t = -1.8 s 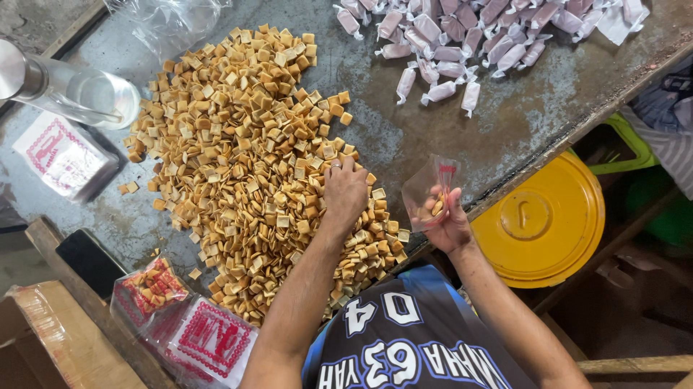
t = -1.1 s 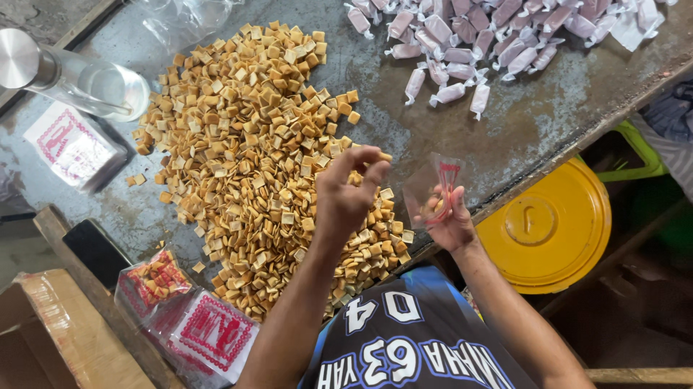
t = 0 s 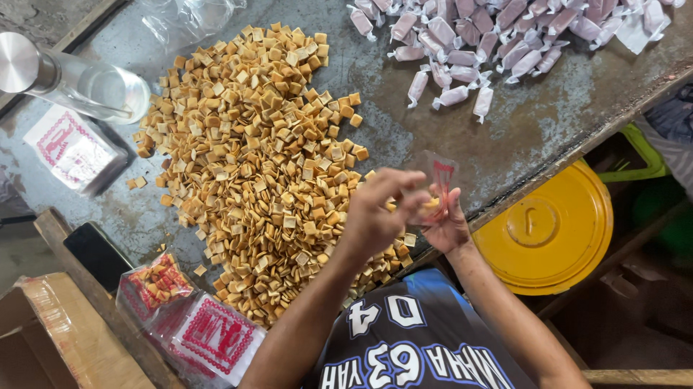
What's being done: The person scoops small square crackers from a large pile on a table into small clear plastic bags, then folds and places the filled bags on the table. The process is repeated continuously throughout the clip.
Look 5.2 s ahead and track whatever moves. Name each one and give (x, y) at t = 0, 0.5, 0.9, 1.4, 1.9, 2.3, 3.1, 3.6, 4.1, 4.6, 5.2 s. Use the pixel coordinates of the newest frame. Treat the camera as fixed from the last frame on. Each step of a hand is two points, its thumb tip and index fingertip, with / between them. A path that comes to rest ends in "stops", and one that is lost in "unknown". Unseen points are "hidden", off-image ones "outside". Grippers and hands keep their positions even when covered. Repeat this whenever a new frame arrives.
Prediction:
clear red-printed plastic bag of crackers: (435, 192) (444, 195) (434, 197) (432, 195) (434, 187) (440, 191) (436, 197) (424, 197) (442, 202) (445, 205) (435, 214)
left hand: (426, 200)/(424, 179) (369, 179)/(367, 175) (367, 171)/(366, 159) (375, 176)/(365, 171) (424, 197)/(417, 184) (390, 190)/(377, 180) (371, 192)/(368, 189) (399, 190)/(399, 181) (381, 204)/(374, 198) (375, 174)/(374, 175) (373, 198)/(371, 188)
right hand: (457, 191)/(433, 186) (470, 195)/(447, 187) (461, 196)/(437, 190) (461, 194)/(436, 187) (457, 187)/(432, 184) (467, 194)/(444, 188) (463, 196)/(443, 195) (447, 194)/(422, 189) (471, 205)/(449, 200) (472, 212)/(448, 205) (455, 219)/(442, 207)

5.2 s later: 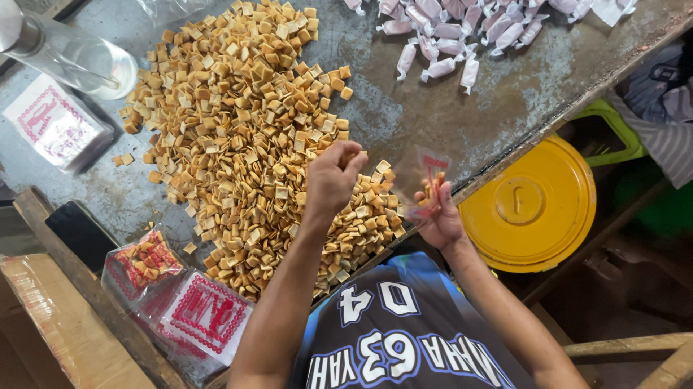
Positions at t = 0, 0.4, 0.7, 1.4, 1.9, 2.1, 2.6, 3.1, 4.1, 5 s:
clear red-printed plastic bag of crackers: (426, 185) (408, 190) (419, 187) (433, 177) (435, 181) (437, 181) (415, 180) (425, 181) (413, 179) (409, 171)
left hand: (365, 159)/(363, 149) (389, 194)/(392, 182) (418, 200)/(432, 184) (391, 160)/(384, 152) (387, 183)/(382, 179) (396, 191)/(388, 189) (411, 176)/(406, 154) (373, 199)/(373, 188) (367, 183)/(362, 180) (355, 162)/(347, 155)
right hand: (445, 189)/(432, 178) (428, 192)/(408, 176) (435, 188)/(416, 175) (457, 184)/(438, 174) (456, 182)/(436, 176) (460, 183)/(436, 173) (433, 179)/(408, 170) (448, 185)/(425, 176) (437, 183)/(414, 173) (434, 176)/(410, 164)

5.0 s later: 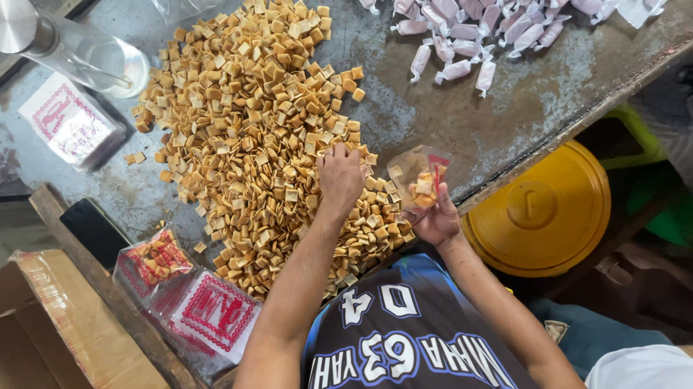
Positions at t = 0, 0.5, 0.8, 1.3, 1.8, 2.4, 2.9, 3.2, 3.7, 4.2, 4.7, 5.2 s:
clear red-printed plastic bag of crackers: (419, 179) (404, 173) (417, 171) (403, 167) (428, 174) (409, 164) (407, 168) (415, 162) (409, 169) (413, 171) (418, 167) (422, 168)
left hand: (365, 169)/(357, 161) (366, 139)/(364, 129) (370, 160)/(363, 152) (368, 138)/(366, 131) (360, 141)/(357, 123) (350, 126)/(351, 117) (396, 148)/(397, 130) (324, 119)/(318, 102) (313, 157)/(295, 132) (318, 131)/(318, 135) (342, 105)/(335, 109) (349, 106)/(343, 101)
right hand: (445, 185)/(420, 173) (430, 175)/(404, 164) (442, 176)/(418, 165) (425, 169)/(402, 168) (448, 177)/(425, 173) (431, 170)/(409, 169) (430, 167)/(402, 161) (440, 165)/(415, 156) (434, 171)/(409, 164) (438, 173)/(411, 165) (443, 169)/(419, 161) (448, 171)/(423, 161)

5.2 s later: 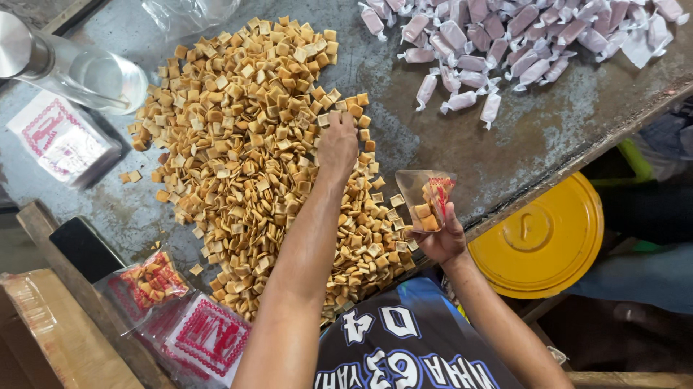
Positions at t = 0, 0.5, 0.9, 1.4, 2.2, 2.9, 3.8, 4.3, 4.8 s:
clear red-printed plastic bag of crackers: (427, 200) (419, 198) (427, 196) (430, 198) (382, 193) (385, 199) (403, 186) stops
left hand: (354, 130)/(349, 125) (340, 112)/(337, 114) (344, 122)/(336, 125) (335, 105)/(326, 97) (312, 164)/(325, 155) (309, 137)/(315, 125) (334, 107)/(326, 98) (361, 102)/(354, 95) (325, 95)/(330, 103)
right hand: (452, 204)/(428, 194) (446, 200)/(421, 191) (452, 200)/(430, 192) (455, 202)/(432, 194) (411, 192)/(386, 191) (409, 194)/(395, 194) (429, 179)/(409, 192) (430, 183)/(414, 199) (431, 186)/(423, 198)

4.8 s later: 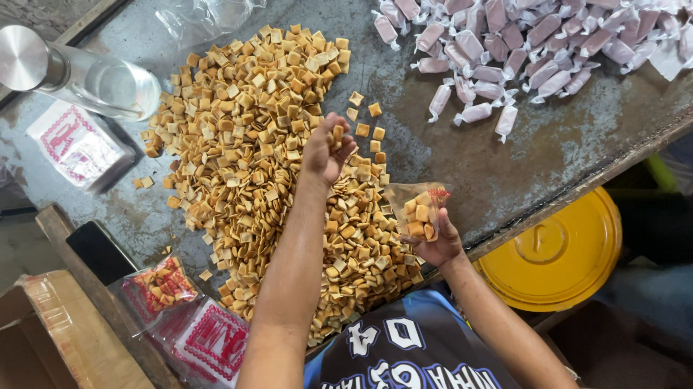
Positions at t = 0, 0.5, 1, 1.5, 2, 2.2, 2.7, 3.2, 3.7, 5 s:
clear red-printed plastic bag of crackers: (418, 212) (423, 212) (429, 210) (411, 211) (404, 203) (418, 211) (420, 208) (389, 198) (391, 214) (280, 296)
left hand: (336, 114)/(341, 121) (374, 139)/(369, 128) (379, 115)/(376, 110) (329, 150)/(329, 142) (400, 237)/(411, 215) (359, 147)/(360, 139) (356, 112)/(352, 109) (379, 218)/(373, 205) (291, 159)/(289, 161) (235, 327)/(235, 321)
right hand: (443, 211)/(434, 222) (451, 207)/(435, 218) (455, 209)/(442, 225) (437, 210)/(418, 208) (423, 213)/(384, 214) (430, 220)/(416, 210) (442, 216)/(426, 223) (407, 199)/(390, 210) (413, 217)/(411, 230) (277, 323)/(259, 288)

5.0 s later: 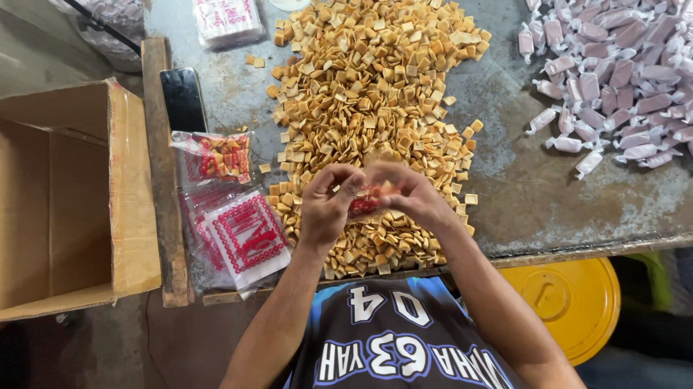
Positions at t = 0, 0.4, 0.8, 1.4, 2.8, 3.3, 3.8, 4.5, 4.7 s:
clear red-printed plastic bag of crackers: (366, 199) (357, 202) (361, 208) (364, 219) (215, 107) stops
empty clear red-printed plastic bag: (247, 237) (247, 237) (247, 237) (247, 237) (247, 237) (240, 237) (229, 232) (360, 188) (363, 184)
left hand: (367, 178)/(365, 176) (342, 182)/(344, 188) (336, 200)/(338, 219) (335, 209)/(344, 223) (190, 122)/(177, 122) (222, 251)/(220, 254) (201, 235)/(197, 237) (345, 166)/(340, 161) (389, 200)/(376, 189)
right hand: (381, 205)/(371, 173) (376, 183)/(366, 187) (378, 200)/(380, 208) (377, 226)/(377, 216) (311, 230)/(314, 223) (293, 261)/(294, 254) (322, 255)/(322, 247) (382, 210)/(373, 207) (379, 204)/(380, 203)

